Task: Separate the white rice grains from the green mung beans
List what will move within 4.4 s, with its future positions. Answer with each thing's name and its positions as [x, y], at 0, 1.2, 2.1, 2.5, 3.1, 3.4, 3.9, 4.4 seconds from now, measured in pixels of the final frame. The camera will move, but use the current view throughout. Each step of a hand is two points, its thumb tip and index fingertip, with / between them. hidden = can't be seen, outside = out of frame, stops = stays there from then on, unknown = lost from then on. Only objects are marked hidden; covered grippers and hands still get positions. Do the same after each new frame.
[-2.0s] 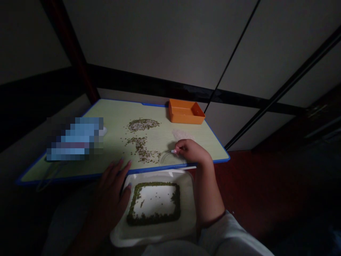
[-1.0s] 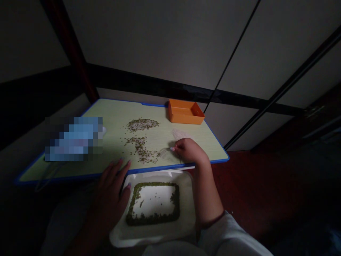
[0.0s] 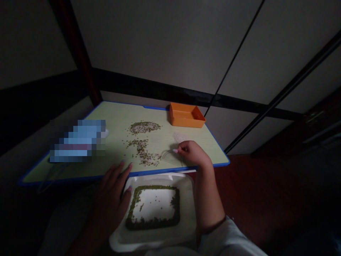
clear plastic spoon: [169, 152] [168, 150] [168, 149] [166, 148] [161, 146] [156, 144] [175, 139] [172, 142]
right hand: [175, 150]/[180, 157] [174, 149]/[179, 156] [174, 149]/[178, 155] [173, 148]/[176, 154] [166, 146]/[169, 150] [162, 144]/[165, 147] [180, 141]/[181, 144] [176, 142]/[179, 145]

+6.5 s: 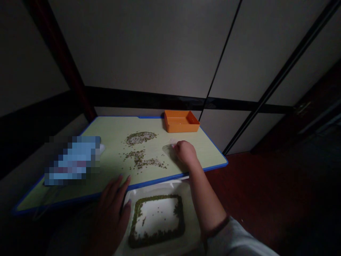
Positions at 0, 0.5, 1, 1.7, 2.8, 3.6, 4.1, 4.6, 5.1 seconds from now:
clear plastic spoon: [168, 146] [159, 152] [155, 158] [170, 155] [171, 162] [170, 165] [171, 163] [172, 156] [171, 159]
right hand: [173, 146]/[176, 149] [164, 151]/[167, 155] [161, 157]/[165, 161] [176, 154]/[180, 158] [177, 161]/[181, 164] [177, 164]/[182, 167] [176, 162]/[182, 166] [178, 156]/[183, 160] [176, 158]/[182, 162]

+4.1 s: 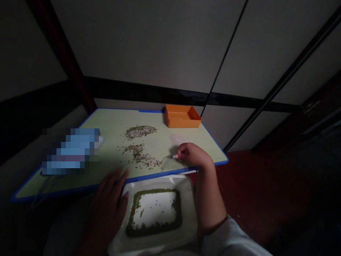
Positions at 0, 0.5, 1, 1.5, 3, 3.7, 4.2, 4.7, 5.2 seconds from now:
right hand: [175, 158]/[181, 161] [177, 151]/[183, 156] [176, 153]/[181, 157] [174, 157]/[180, 161] [172, 158]/[177, 163] [175, 156]/[181, 160] [173, 156]/[179, 161] [172, 157]/[179, 162] [175, 155]/[183, 159]

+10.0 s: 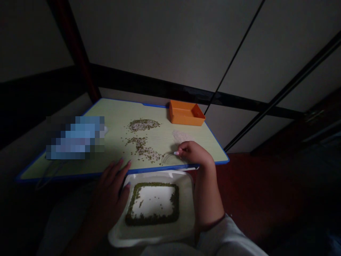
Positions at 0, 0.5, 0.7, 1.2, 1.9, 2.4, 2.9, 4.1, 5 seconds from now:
clear plastic spoon: [170, 154] [169, 152] [168, 155] [166, 156] [165, 155] [163, 154] [160, 155] [162, 153] [159, 156]
right hand: [175, 154]/[183, 158] [174, 152]/[180, 157] [173, 154]/[180, 158] [172, 155]/[179, 159] [170, 154]/[177, 158] [168, 153]/[177, 157] [165, 154]/[174, 158] [168, 153]/[174, 158] [164, 155]/[170, 159]

